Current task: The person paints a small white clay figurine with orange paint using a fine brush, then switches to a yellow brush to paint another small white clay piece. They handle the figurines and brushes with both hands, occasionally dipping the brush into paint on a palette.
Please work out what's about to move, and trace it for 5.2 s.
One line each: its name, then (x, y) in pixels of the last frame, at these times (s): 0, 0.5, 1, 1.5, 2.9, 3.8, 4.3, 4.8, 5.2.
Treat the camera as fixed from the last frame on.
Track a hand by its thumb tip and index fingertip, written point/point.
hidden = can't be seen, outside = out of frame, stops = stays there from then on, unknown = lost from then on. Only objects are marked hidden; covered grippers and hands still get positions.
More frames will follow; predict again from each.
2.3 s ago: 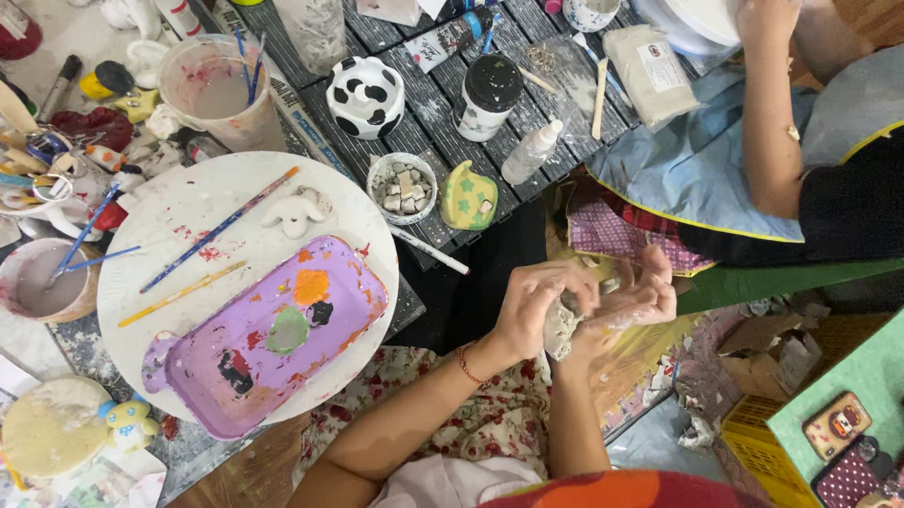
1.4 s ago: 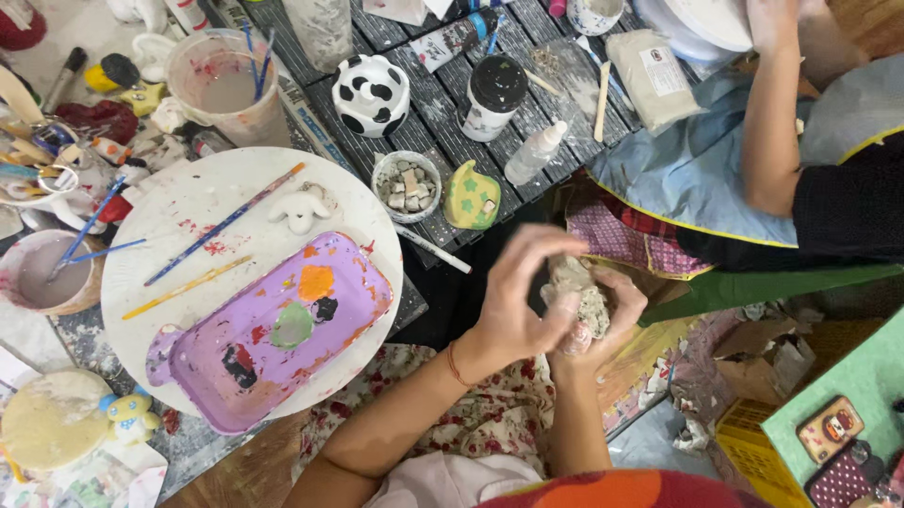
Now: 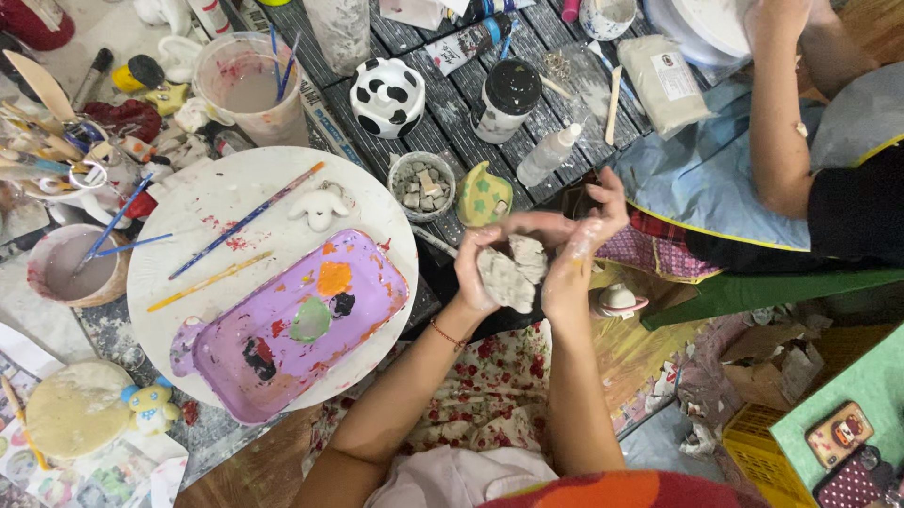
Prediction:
gray clay lump: (511, 272) (530, 300) (579, 279) (552, 261) (447, 104) (445, 122) (444, 134) stops
left hand: (490, 224)/(539, 237) (511, 246)/(531, 279) (546, 252)/(542, 197) (512, 249)/(547, 221) (491, 250)/(490, 240) (407, 245)/(437, 212) outside outside outside
right hand: (593, 226)/(594, 193) (548, 333)/(575, 276) (596, 272)/(576, 256) (570, 281)/(559, 248) (433, 101)/(451, 84) (429, 177)/(400, 140) outside outside outside

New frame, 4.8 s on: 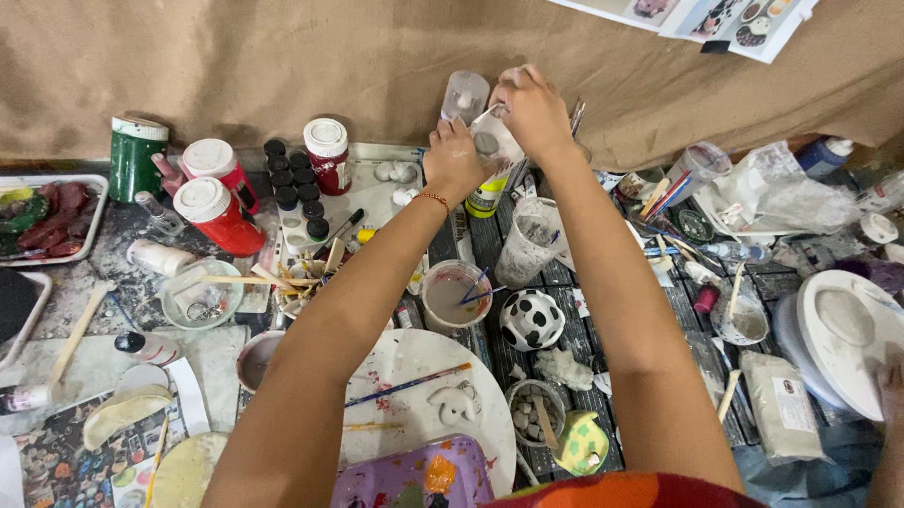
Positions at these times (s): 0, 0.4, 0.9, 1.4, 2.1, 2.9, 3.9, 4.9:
left hand: (515, 162)/(455, 111) (513, 159)/(466, 105) (510, 163)/(487, 114) (502, 148)/(473, 98) (505, 167)/(484, 110) (501, 163)/(476, 109) (497, 131)/(438, 93) (505, 142)/(486, 118)
right hand: (491, 108)/(490, 100) (493, 96)/(494, 89) (498, 101)/(495, 88) (499, 96)/(497, 84) (500, 100)/(498, 92) (496, 102)/(494, 95) (492, 103)/(489, 94) (483, 75)/(480, 67)

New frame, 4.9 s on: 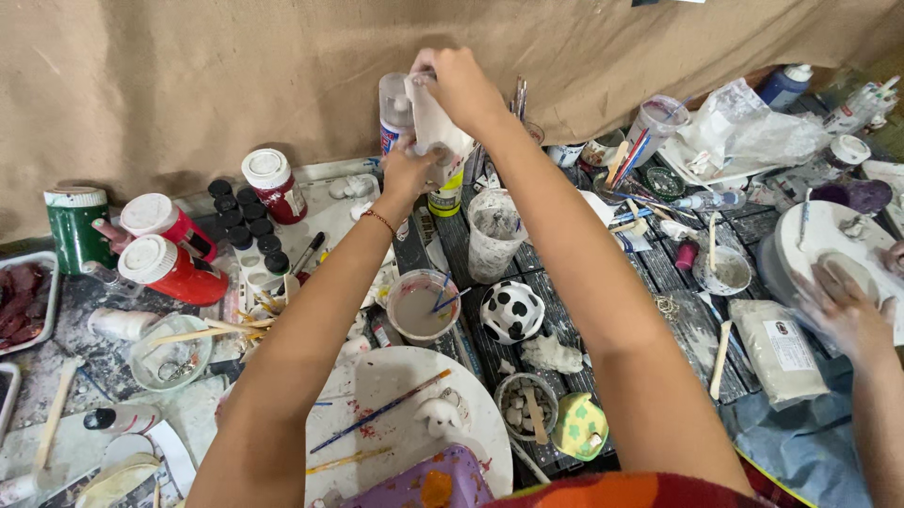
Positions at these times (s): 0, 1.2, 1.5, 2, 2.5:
white tissue sheet: (431, 116) (492, 69) (565, 59) (533, 151) (538, 273)
white patterned tissue pack: (444, 159) (449, 128) (450, 137) (451, 145) (451, 145)
left hand: (454, 140)/(431, 118) (458, 132)/(423, 113) (458, 130)/(422, 106) (452, 112)/(438, 81) (545, 258)/(524, 256)
right hand: (416, 77)/(412, 69) (516, 67)/(513, 56) (583, 44)/(583, 20) (523, 113)/(523, 88) (556, 246)/(597, 246)

